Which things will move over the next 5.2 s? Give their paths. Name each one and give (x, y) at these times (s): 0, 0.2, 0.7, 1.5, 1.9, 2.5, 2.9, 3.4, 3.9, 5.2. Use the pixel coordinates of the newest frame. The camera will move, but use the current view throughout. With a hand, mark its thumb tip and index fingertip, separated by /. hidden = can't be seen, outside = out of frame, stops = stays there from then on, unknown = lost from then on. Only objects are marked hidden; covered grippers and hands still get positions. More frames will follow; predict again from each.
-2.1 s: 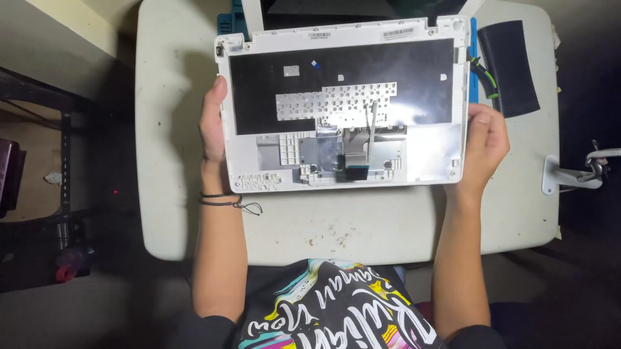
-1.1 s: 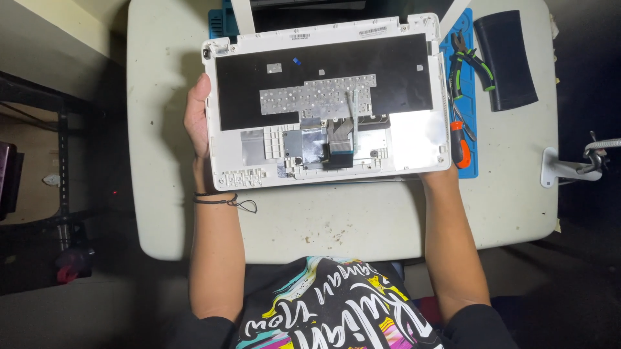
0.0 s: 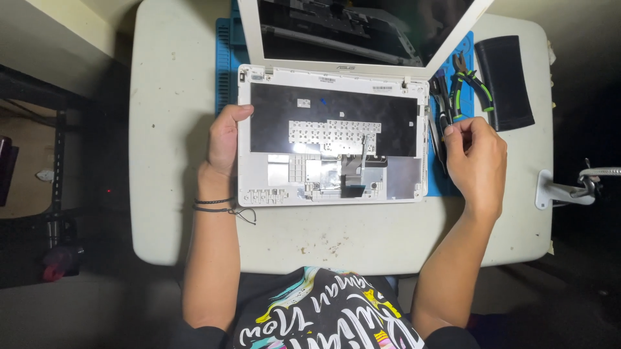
white and black toothbrush: (443, 112) (441, 115) (447, 118) (400, 118) (378, 114) (374, 97) (412, 102) (301, 119) (304, 90) (285, 92)
left hand: (248, 108)/(261, 113) (250, 109)/(261, 116) (253, 105)/(258, 81) (255, 114)/(240, 83) (257, 115)/(240, 84) (248, 113)/(240, 80) (246, 112)/(241, 81) (246, 114)/(243, 84) (249, 116)/(250, 91) (267, 121)/(242, 100)
right hand: (455, 129)/(455, 138) (446, 131)/(461, 120) (441, 133)/(466, 98) (417, 134)/(405, 113) (397, 128)/(387, 115) (397, 109)/(388, 100) (437, 117)/(426, 108) (322, 120)/(311, 112) (324, 94)/(318, 93) (305, 96)/(295, 89)

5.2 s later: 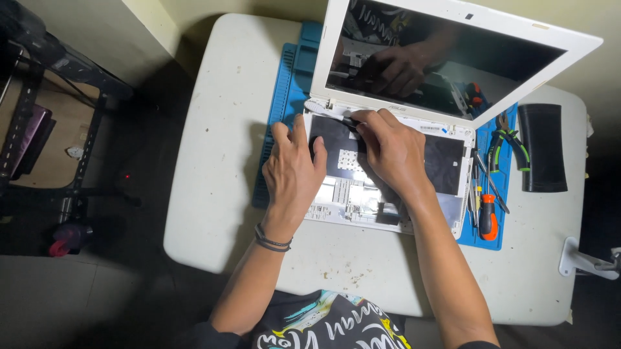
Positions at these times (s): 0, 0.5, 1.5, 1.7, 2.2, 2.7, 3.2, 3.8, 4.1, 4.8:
white and black toothbrush: (343, 119) (350, 123) (342, 125) (343, 122) (349, 123) (369, 125) (357, 121) (348, 118) (344, 120) (360, 123)
left hand: (319, 143)/(300, 119) (342, 157)/(349, 138) stops
right hand: (361, 126)/(353, 118) (365, 129)/(362, 125) (360, 130)/(356, 132) (361, 125)/(355, 124) (364, 127)/(358, 122) (386, 130)/(381, 131) (374, 126)/(373, 129) (363, 124)/(361, 125) (361, 126)/(358, 126) (377, 132)/(374, 134)

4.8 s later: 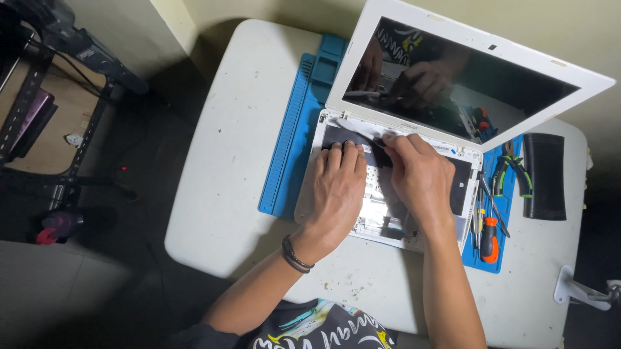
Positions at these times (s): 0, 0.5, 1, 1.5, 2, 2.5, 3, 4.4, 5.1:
white and black toothbrush: (375, 137) (406, 144) (405, 141) (381, 137) (406, 148) (397, 139) (351, 131) (357, 146) (352, 153)
left hand: (356, 171)/(361, 150) (355, 172)/(359, 150) (358, 171)/(358, 149) (358, 177)/(359, 151) (360, 174)/(359, 148) (367, 180)/(358, 148) (368, 178)/(357, 149) (369, 181)/(358, 152) (376, 201)/(362, 163)
right hand: (391, 148)/(387, 149) (422, 152)/(417, 150) (423, 149)/(419, 149) (398, 145)/(394, 149) (425, 157)/(422, 159) (416, 145)/(412, 148) (367, 137)/(370, 141) (377, 149)/(376, 153) (366, 146)/(361, 147)

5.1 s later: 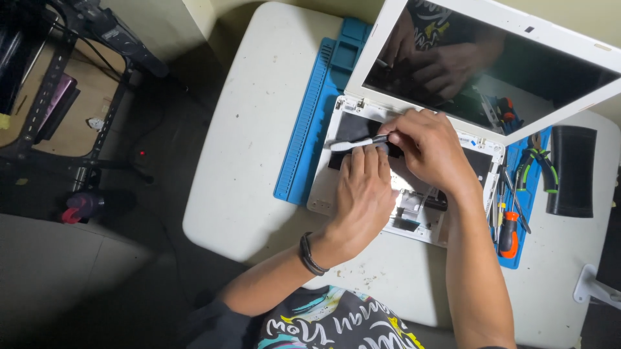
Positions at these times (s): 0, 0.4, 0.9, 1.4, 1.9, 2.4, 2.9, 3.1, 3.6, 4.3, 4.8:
white and black toothbrush: (372, 141) (365, 126) (355, 145) (374, 121) (373, 144) (400, 125) (439, 138) (468, 154) (513, 164) (480, 156) (459, 157)
left hand: (393, 191)/(380, 152) (386, 198)/(373, 160) (391, 198)/(375, 164) (396, 196)/(378, 158) (391, 195)/(375, 161) (393, 196)/(379, 157) (402, 199)/(401, 154) (407, 183)/(400, 149) (416, 173)/(410, 141) (415, 175)/(401, 150) (416, 172)/(427, 136)
right hand: (386, 134)/(381, 134) (381, 112)/(382, 116) (370, 138)/(370, 139) (388, 125)/(393, 128) (389, 140)/(391, 144) (416, 132)/(415, 136) (453, 147)/(454, 145) (482, 163)/(484, 163) (529, 176)/(528, 170) (494, 168)/(497, 167) (474, 175)/(465, 161)

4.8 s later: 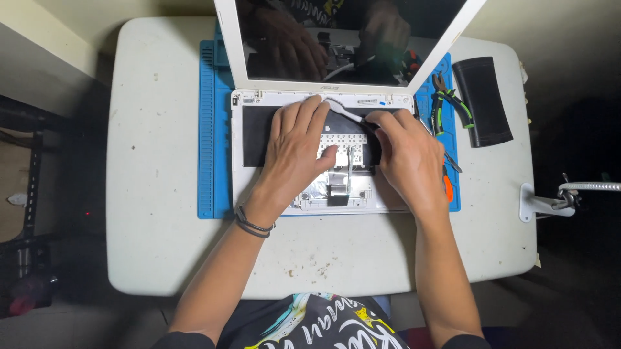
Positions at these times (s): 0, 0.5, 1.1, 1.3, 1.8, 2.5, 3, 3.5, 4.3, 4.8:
white and black toothbrush: (361, 119) (414, 128) (413, 141) (409, 134) (397, 137) (418, 134) (416, 134) (416, 153) (391, 168) (387, 159)
left hand: (332, 146)/(327, 108) (330, 147)/(331, 110) (329, 146)/(342, 117) (330, 146)/(344, 116) (330, 146)/(344, 115) (330, 148)/(344, 117) (330, 147)/(344, 115) (331, 148)/(344, 116) (330, 148)/(342, 115) (297, 142)/(311, 118)
right hand: (380, 132)/(367, 121) (435, 149)/(428, 138) (422, 161)/(420, 152) (417, 149)/(415, 142) (409, 156)/(407, 150) (426, 153)/(426, 146) (422, 153)/(423, 148) (423, 177)/(424, 171) (401, 190)/(405, 184) (408, 170)/(402, 164)

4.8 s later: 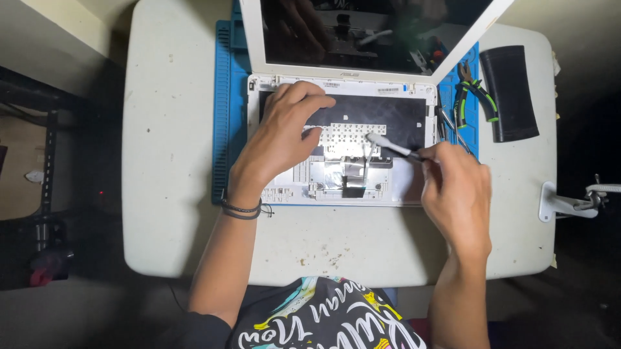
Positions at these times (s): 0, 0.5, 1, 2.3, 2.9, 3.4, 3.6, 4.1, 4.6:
white and black toothbrush: (408, 152) (376, 137) (367, 146) (350, 152) (337, 155) (336, 170) (340, 154) (335, 157) (335, 137)
left hand: (315, 131)/(330, 106) (303, 132)/(313, 117) stops
right hand: (429, 164)/(423, 157) (401, 139)/(392, 138) (390, 144)/(382, 145) (389, 145)/(377, 152) (375, 145)/(363, 154) (378, 156)/(356, 165) (385, 146)/(362, 150) (386, 156)/(358, 154) (360, 131)/(355, 139)

